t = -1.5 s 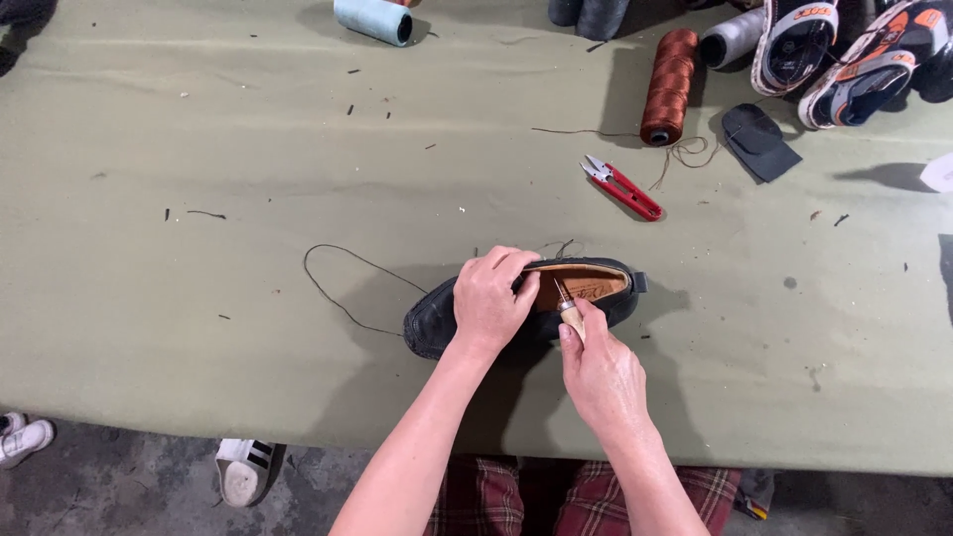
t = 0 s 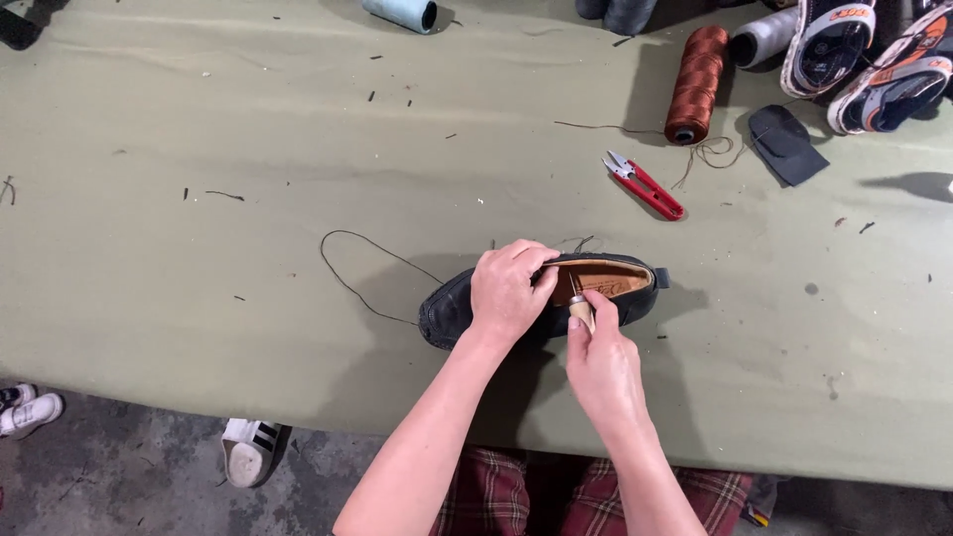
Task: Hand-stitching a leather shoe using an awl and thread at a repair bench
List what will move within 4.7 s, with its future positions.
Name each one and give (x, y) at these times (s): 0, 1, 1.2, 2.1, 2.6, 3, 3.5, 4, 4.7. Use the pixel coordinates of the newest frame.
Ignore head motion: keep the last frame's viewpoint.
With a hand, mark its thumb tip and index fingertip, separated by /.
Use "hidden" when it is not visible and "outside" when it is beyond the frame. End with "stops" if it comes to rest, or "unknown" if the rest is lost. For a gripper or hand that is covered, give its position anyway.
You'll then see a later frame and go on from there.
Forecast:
wooden-handled awl: (581, 310) (575, 305) (580, 306) (573, 280) (576, 293) (575, 303) stops
right hand: (576, 326)/(585, 298) (569, 313)/(582, 298) (579, 313)/(588, 295) (572, 283)/(577, 273) (573, 294)/(578, 285) (571, 314)/(582, 293) (582, 307)/(582, 294) (568, 320)/(581, 303) (583, 310)/(580, 298)

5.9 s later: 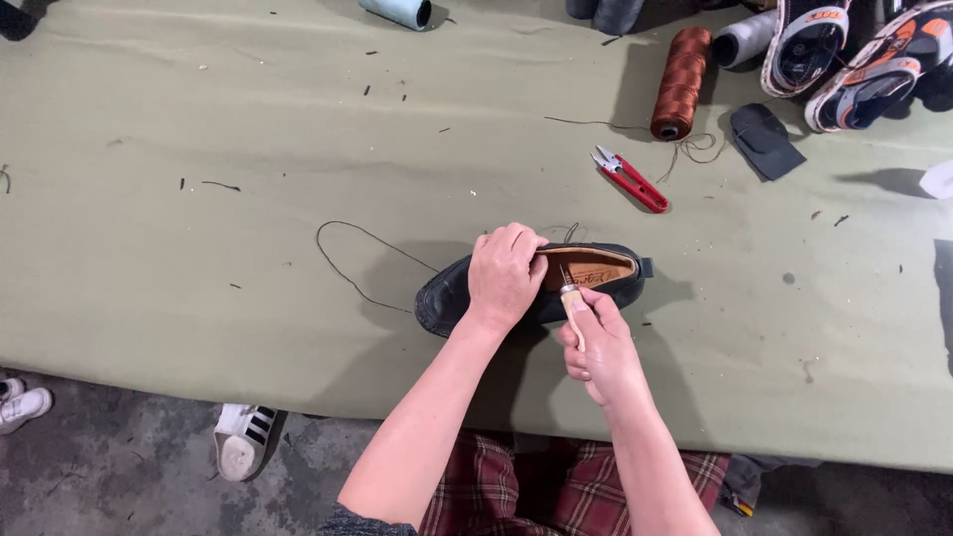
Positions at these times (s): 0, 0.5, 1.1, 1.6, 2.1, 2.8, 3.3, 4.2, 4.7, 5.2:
black leather shoe: (532, 290) (533, 290) (539, 301) (541, 302) (543, 304) (544, 306) (544, 307) (545, 314) stops
wooden-handled awl: (572, 304) (565, 301) (587, 344) (586, 342) (581, 343) (582, 347) (581, 341) (584, 350) stops
left hand: (535, 250)/(538, 248) (534, 251)/(538, 249) (556, 277)/(567, 283) (544, 277)/(561, 285) (545, 281)/(561, 291) (548, 290)/(565, 296) (562, 292)/(570, 302) (573, 260)/(619, 285) (586, 263)/(614, 282) (594, 279)/(613, 287)
right hand: (576, 300)/(571, 291) (561, 315)/(573, 293) (591, 346)/(586, 335) (584, 336)/(580, 355) (576, 339)/(574, 359) (567, 342)/(573, 353) (576, 342)/(585, 338) (573, 353)/(586, 346) stops

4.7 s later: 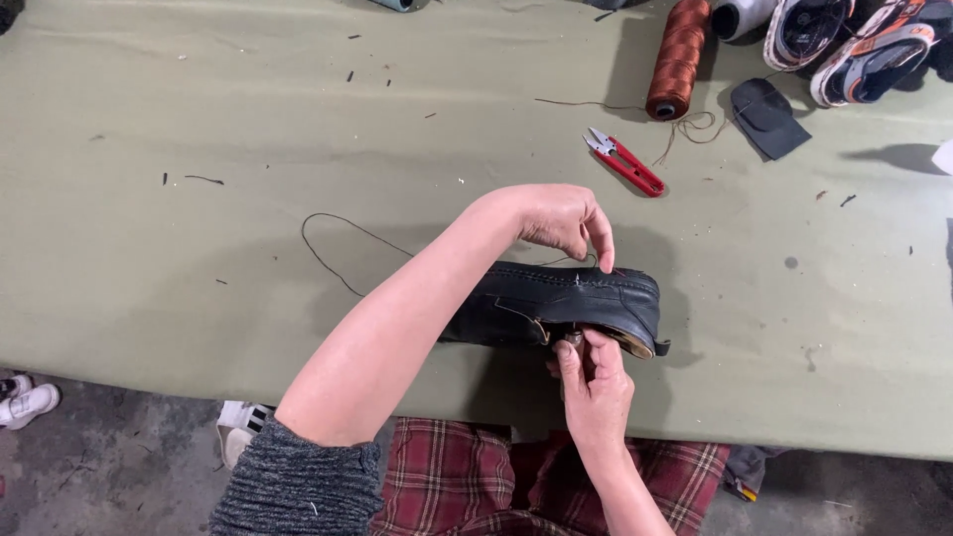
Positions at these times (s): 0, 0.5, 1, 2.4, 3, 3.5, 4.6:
black leather shoe: (536, 305) (538, 305) (538, 307) (540, 307) (536, 304) (557, 306) (552, 294)
dark stitching thread: (357, 226) (359, 226) (360, 225) (364, 231) (372, 236) stops
left hand: (573, 252)/(604, 271) (582, 269)/(602, 277) (580, 262)/(581, 264) (546, 271)/(552, 282) (548, 294)/(548, 300) (533, 304)/(540, 305) (540, 278)/(541, 280)

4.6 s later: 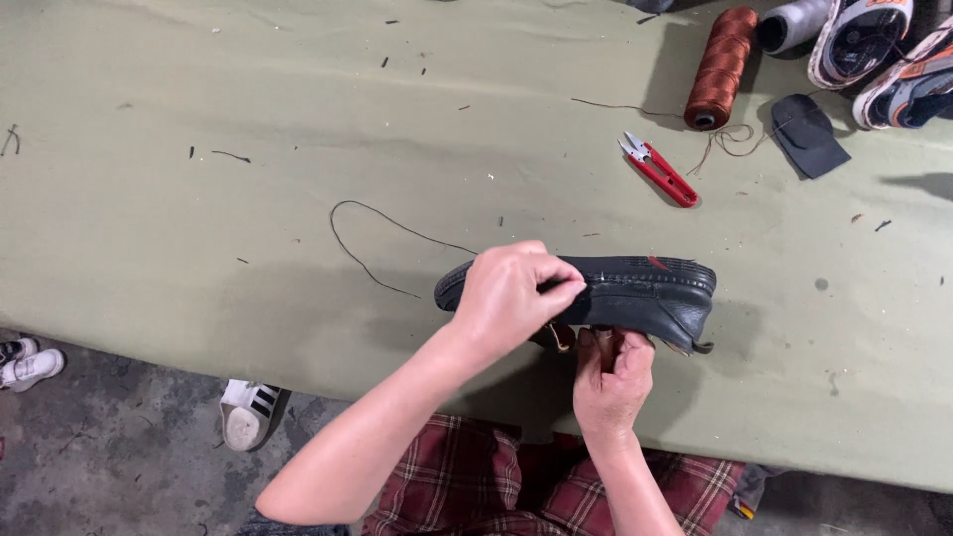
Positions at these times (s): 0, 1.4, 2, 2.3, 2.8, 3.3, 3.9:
left hand: (573, 282)/(574, 284) (529, 299)/(534, 298) (525, 295)/(537, 285) (528, 271)/(546, 278) (458, 237)/(537, 250) (449, 240)/(460, 319) (555, 290)/(551, 274)

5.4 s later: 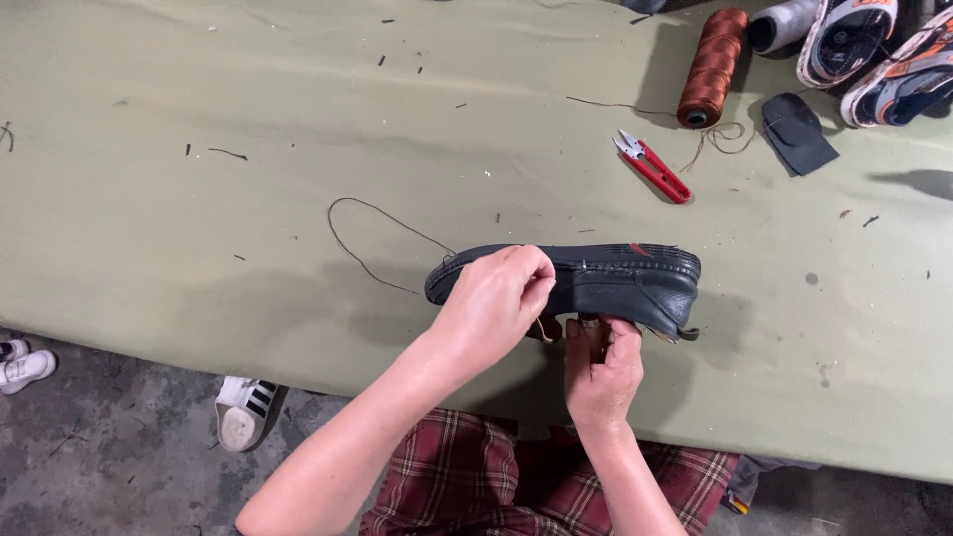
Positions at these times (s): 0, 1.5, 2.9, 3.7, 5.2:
black leather shoe: (564, 284) (559, 286) (557, 266) (551, 264) (550, 268)
wooden-handled awl: (591, 331) hidden (590, 308) (597, 312) (594, 326)
left hand: (543, 283)/(540, 288) (613, 296)/(606, 308) (584, 279)/(576, 241) (581, 266)/(581, 241) (582, 262)/(582, 246)
right hand: (577, 323)/(602, 319) (581, 340)/(604, 335) (585, 303)/(602, 295) (608, 296)/(593, 298) (607, 303)/(579, 321)

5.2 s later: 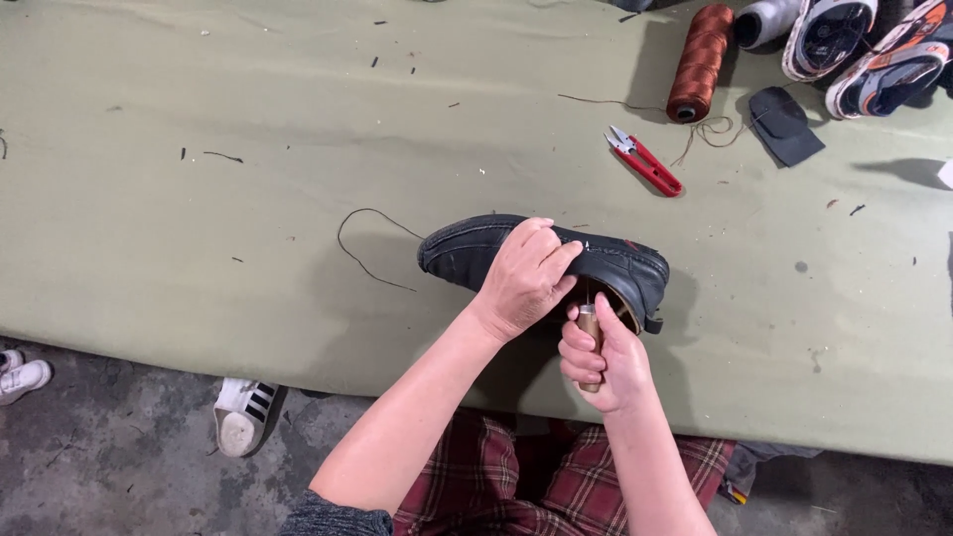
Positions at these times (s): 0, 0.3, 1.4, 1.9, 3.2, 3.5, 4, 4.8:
black leather shoe: (543, 265) (543, 263) (541, 265) (540, 269) (536, 260) (536, 259) (527, 259) (525, 256)
wooden-handled awl: (588, 322) (584, 322) (604, 323) (597, 314) (588, 314) (590, 311) (585, 258) (588, 236)
left hand: (575, 258)/(575, 242) (573, 254)/(574, 240) (570, 250)/(568, 233) (570, 263)/(570, 239) (560, 229)/(563, 223) (556, 226)/(563, 219) (537, 218)/(539, 208) (536, 219)/(543, 208)
right hand: (601, 298)/(574, 317) (592, 296)/(578, 313) (600, 287)/(590, 303) (588, 298)/(585, 302) (592, 291)/(583, 273) (591, 292)/(585, 268) (590, 278)/(593, 251) (601, 254)/(594, 228)

